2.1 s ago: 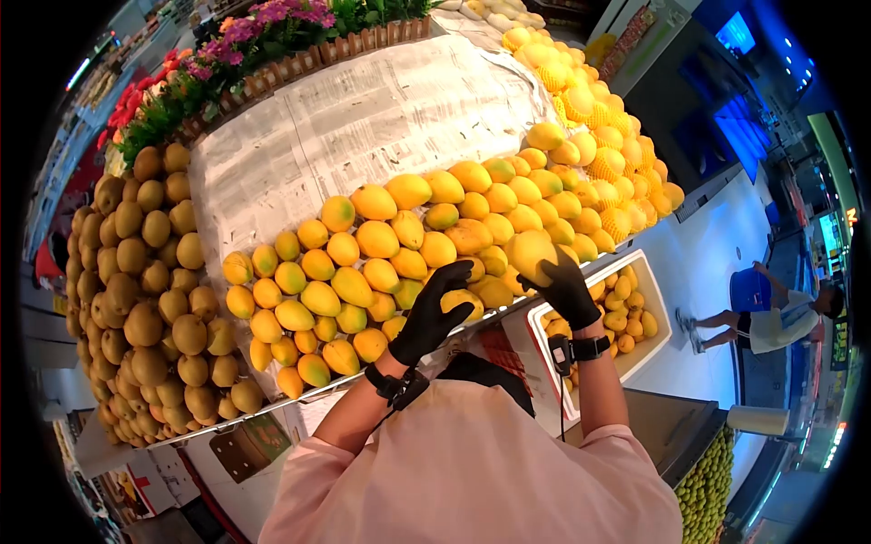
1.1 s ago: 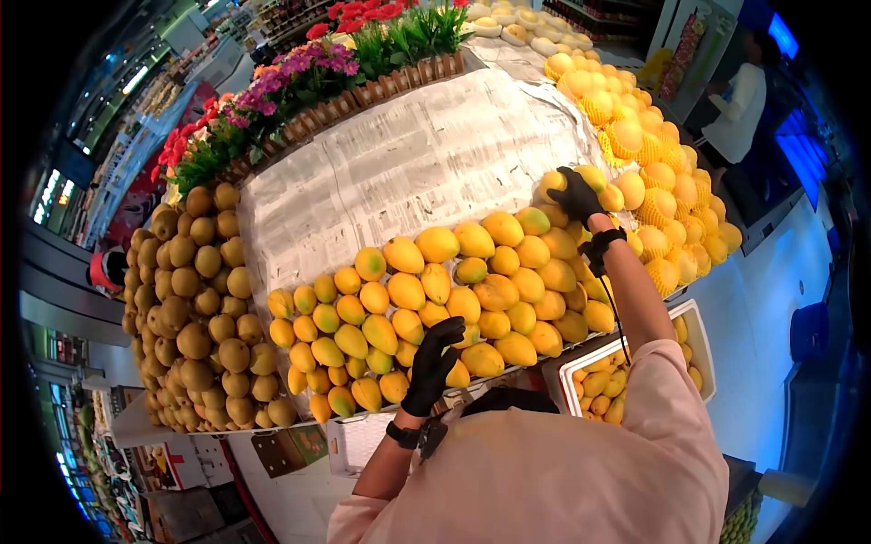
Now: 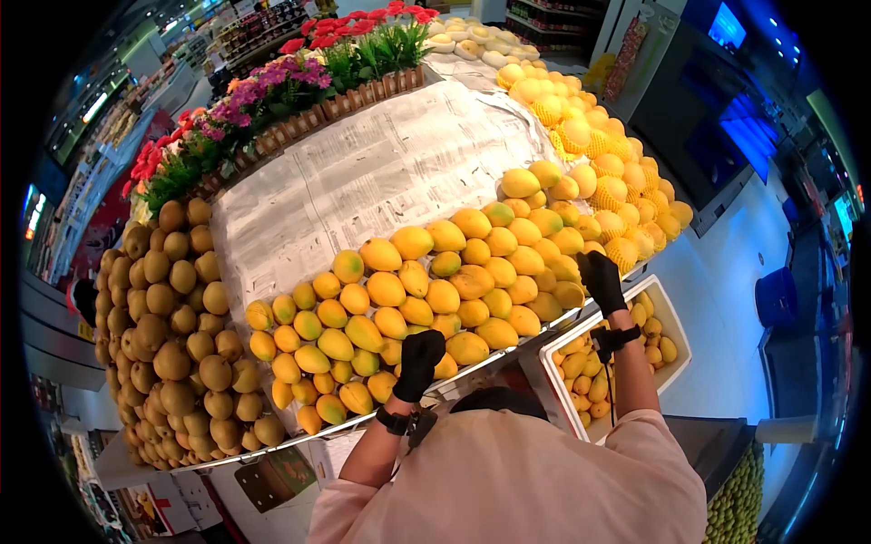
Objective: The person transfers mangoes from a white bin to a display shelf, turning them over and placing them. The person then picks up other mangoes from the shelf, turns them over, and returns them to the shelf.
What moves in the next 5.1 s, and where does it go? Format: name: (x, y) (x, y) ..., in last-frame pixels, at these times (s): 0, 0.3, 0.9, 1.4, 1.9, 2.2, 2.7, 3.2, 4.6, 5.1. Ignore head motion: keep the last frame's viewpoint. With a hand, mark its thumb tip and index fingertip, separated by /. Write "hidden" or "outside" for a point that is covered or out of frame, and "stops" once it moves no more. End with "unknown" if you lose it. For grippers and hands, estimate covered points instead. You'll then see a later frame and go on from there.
yellow mango: (668, 350) (668, 350) (668, 350) (668, 350) (668, 350) (668, 350) (668, 350) (665, 344) (650, 350) (614, 353)
left hand: (440, 340)/(434, 355) (453, 353)/(444, 368) (485, 374)/(484, 383) (536, 387)/(532, 402) (534, 395)/(527, 413) (532, 396)/(526, 414) (529, 396)/(526, 417) (535, 394)/(532, 414) (543, 389)/(542, 404) (575, 381)/(573, 375)
right hand: (579, 255)/(585, 267) (590, 358)/(592, 369) (586, 414)/(589, 406) (605, 398)/(612, 388) (616, 369)/(613, 369) (645, 355)/(642, 360) (663, 348)/(671, 348) (666, 343)/(669, 342) (643, 353)/(655, 339) (627, 350)/(611, 343)

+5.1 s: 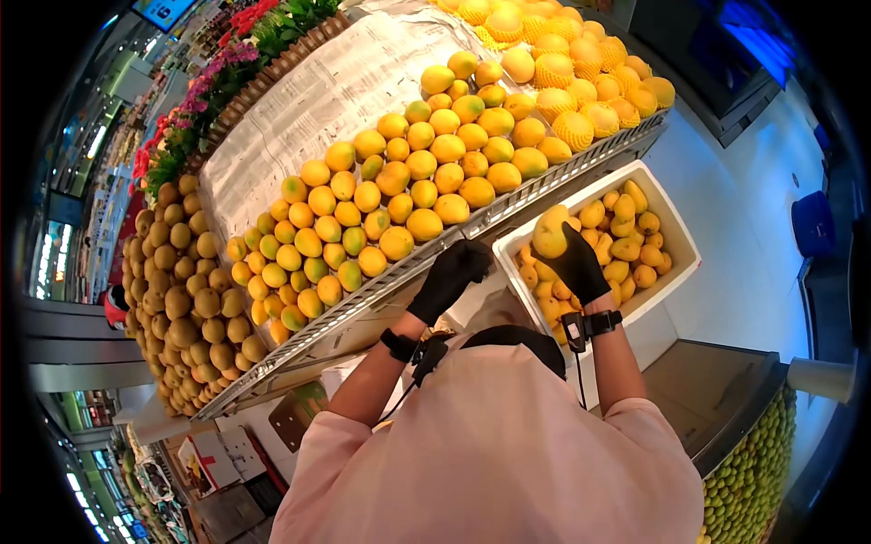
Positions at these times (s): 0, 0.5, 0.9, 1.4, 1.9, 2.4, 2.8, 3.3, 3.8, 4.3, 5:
yellow mango: (550, 231) (507, 236) (484, 231) (444, 235) (464, 241) (477, 247) (467, 255) (458, 257) (444, 142) (417, 80) (407, 90)
left hand: (484, 261)/(486, 255) (502, 264)/(481, 230) (493, 259)/(470, 230) (464, 272)/(457, 249) (475, 267)/(440, 228) (479, 271)/(446, 224) (475, 273)/(457, 237) (461, 272)/(453, 235) (376, 256)/(361, 230) (333, 249)/(324, 229) (310, 242)/(303, 225)
right hand: (566, 227)/(549, 222) (527, 231)/(509, 225) (491, 236)/(499, 218) (497, 244)/(490, 225) (460, 257)/(467, 220) (476, 272)/(479, 221) (480, 268)/(473, 225) (455, 268)/(451, 234) (438, 145)/(451, 130) (404, 89)/(423, 71) (401, 95)/(414, 75)

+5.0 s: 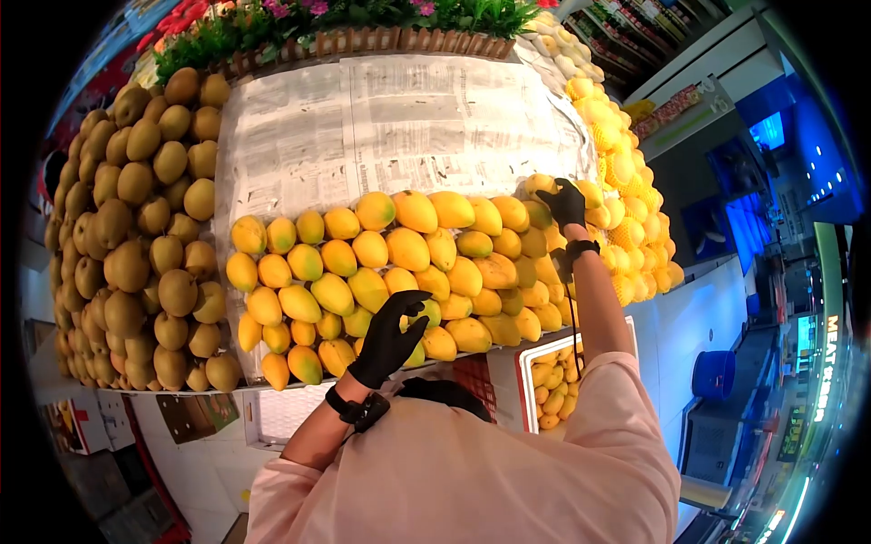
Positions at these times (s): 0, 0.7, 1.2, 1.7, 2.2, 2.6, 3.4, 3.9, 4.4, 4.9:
yellow mango: hidden hidden hidden hidden hidden hidden (592, 355) (598, 358) (588, 378) (560, 397)
left hand: (425, 323)/(426, 298) (450, 329)/(441, 340) (459, 346)/(459, 352) (503, 385)/(495, 398) (491, 409)/(491, 418) (483, 414)/(484, 425) (474, 418)/(475, 427) (491, 404)/(488, 415) (497, 389)/(498, 386) (503, 403)/(502, 398)
right hand: (539, 191)/(556, 180) (588, 305)/(583, 311) (576, 394)/(576, 394) (562, 410)/(565, 407) (566, 401)/(570, 398) (594, 359)/(592, 367) (597, 338)/(600, 345) (609, 351)/(604, 350) (581, 388)/(587, 379) (547, 419)/(558, 406)

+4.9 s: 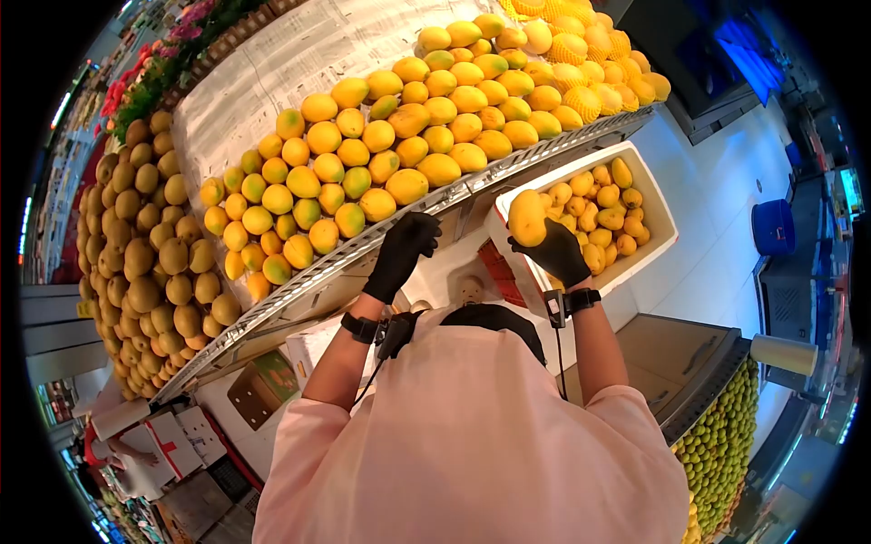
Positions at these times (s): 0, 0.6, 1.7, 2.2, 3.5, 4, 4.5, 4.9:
yellow mango: (527, 218) (433, 245) (399, 270) (435, 262) (396, 50) (402, 38) (409, 43) (409, 47)
left hand: (432, 228)/(435, 226) (414, 251)/(425, 234) (380, 288)/(385, 257) (429, 278)/(432, 252) (411, 64)/(394, 37) (401, 47)/(400, 30) (406, 53)/(413, 34) (398, 53)/(415, 26)
right hand: (514, 245)/(525, 227) (430, 261)/(439, 230) (406, 295)/(410, 261) (441, 285)/(445, 253) (550, 213)/(541, 202) (528, 238)/(526, 224) (524, 234)/(523, 225) (523, 224)/(519, 218)

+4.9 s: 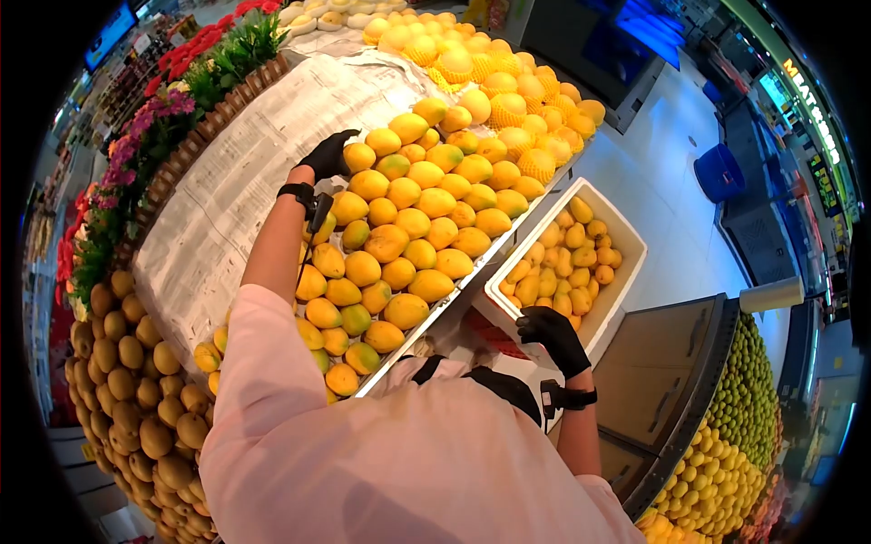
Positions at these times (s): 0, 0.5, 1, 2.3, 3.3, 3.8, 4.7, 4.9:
yellow mango: hidden hidden hidden hidden (562, 275) (532, 274) (528, 298) (556, 315)
left hand: (351, 170)/(359, 133) (360, 139)/(361, 119) (435, 183)/(434, 175) (470, 336)/(467, 330) (509, 320)/(507, 314) (544, 294)/(517, 275) (548, 317)/(531, 287) (562, 326)/(546, 291)
right hand: (531, 322)/(523, 315) (549, 317)/(545, 314) (579, 328)/(578, 321) (570, 296)/(574, 297) (582, 275)/(566, 266) (542, 282)/(534, 268) (564, 300)/(551, 278) (569, 314)/(554, 283)

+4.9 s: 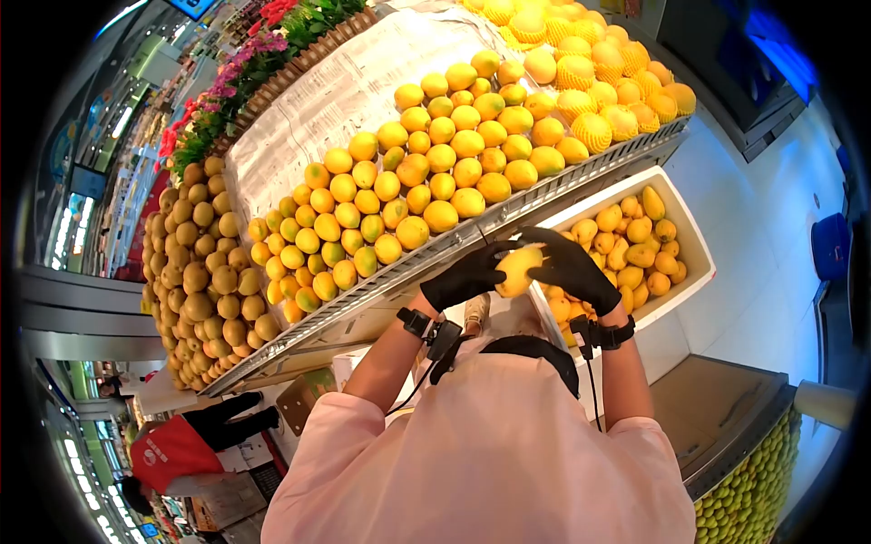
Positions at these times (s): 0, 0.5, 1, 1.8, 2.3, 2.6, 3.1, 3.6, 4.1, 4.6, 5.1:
yellow mango: (519, 269) (505, 284) (493, 215) (397, 115) (390, 110) stops
left hand: (508, 277)/(521, 243) (498, 268)/(513, 260) (417, 221)/(433, 218) (325, 225)/(334, 215) (322, 234)/(328, 224) (324, 234)/(331, 224) (339, 221)/(350, 219) (385, 212)/(396, 212) (401, 198)/(407, 220) (445, 247)/(442, 244) (447, 247)/(452, 256)
right hand: (530, 273)/(524, 233) (512, 295)/(500, 260) (496, 216)/(497, 201) (384, 116)/(407, 102) (380, 113)/(395, 97) (397, 114)/(409, 101) (490, 194)/(495, 196) (561, 284)/(571, 281) (588, 302)/(597, 297) (635, 255)/(641, 254) (650, 213)/(657, 210)

